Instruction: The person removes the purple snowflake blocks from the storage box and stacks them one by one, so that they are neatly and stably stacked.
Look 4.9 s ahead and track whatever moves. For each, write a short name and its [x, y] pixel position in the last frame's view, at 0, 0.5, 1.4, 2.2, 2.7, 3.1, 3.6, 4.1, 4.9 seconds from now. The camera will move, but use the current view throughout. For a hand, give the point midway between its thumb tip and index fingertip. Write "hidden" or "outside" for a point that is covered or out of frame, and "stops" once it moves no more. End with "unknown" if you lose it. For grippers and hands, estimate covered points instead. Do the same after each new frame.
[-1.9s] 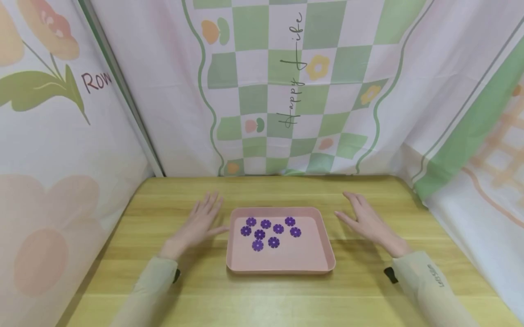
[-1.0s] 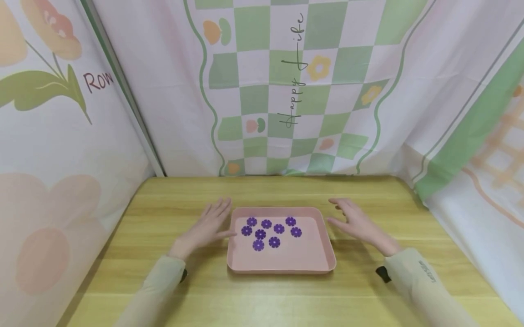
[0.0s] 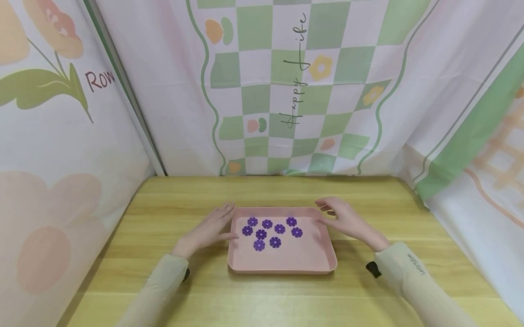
right hand: [328, 211] [322, 213] [313, 220] [310, 230] stops

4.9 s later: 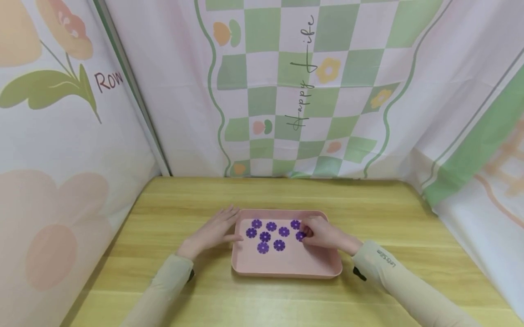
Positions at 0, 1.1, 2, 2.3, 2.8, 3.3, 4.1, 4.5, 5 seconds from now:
purple snowflake block: [301, 236] [305, 232] [325, 221] [329, 222] [339, 225] [346, 229] [354, 233] stops
right hand: [314, 237] [318, 235] [338, 225] [343, 226] [352, 228] [360, 232] [367, 237] stops

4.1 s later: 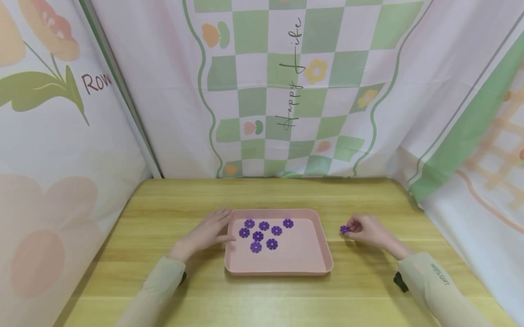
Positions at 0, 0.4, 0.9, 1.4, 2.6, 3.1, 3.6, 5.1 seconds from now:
right hand: [357, 233] [358, 234] [358, 235] [357, 235] [345, 222] [336, 216] [326, 216] [306, 221]

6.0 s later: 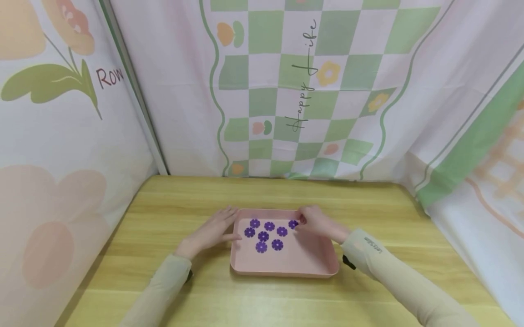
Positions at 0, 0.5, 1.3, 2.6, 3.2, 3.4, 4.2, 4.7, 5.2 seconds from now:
purple snowflake block: [294, 224] [294, 224] [293, 226] [295, 226] [294, 227] [295, 227] [298, 227] [305, 220] [312, 216]
right hand: [307, 224] [309, 229] [306, 227] [308, 228] [308, 229] [308, 229] [312, 229] [316, 222] [324, 219]

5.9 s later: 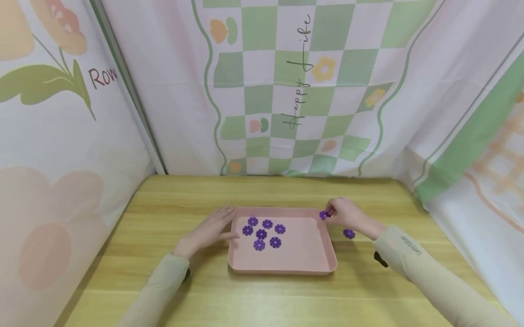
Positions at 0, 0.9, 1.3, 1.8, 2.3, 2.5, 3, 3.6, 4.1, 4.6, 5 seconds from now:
purple snowflake block: [324, 214] [335, 219] [341, 225] [345, 236] [345, 236] [345, 235] [345, 234] [348, 233] stops
right hand: [336, 217] [348, 223] [354, 228] [358, 231] [358, 233] [357, 235] [357, 236] [358, 234] [360, 233] [360, 233] [350, 221]

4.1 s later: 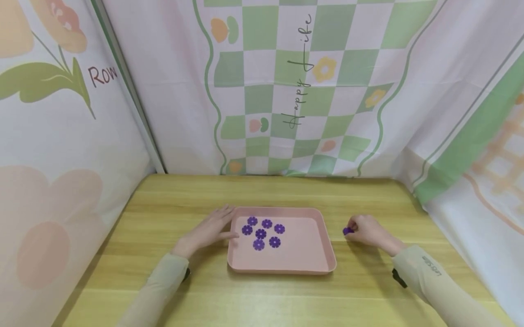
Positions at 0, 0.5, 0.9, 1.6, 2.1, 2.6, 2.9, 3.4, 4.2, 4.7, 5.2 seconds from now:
right hand: [359, 233] [359, 233] [350, 222] [327, 217] [315, 219] [304, 222] [300, 224] [297, 227] [295, 228] stops

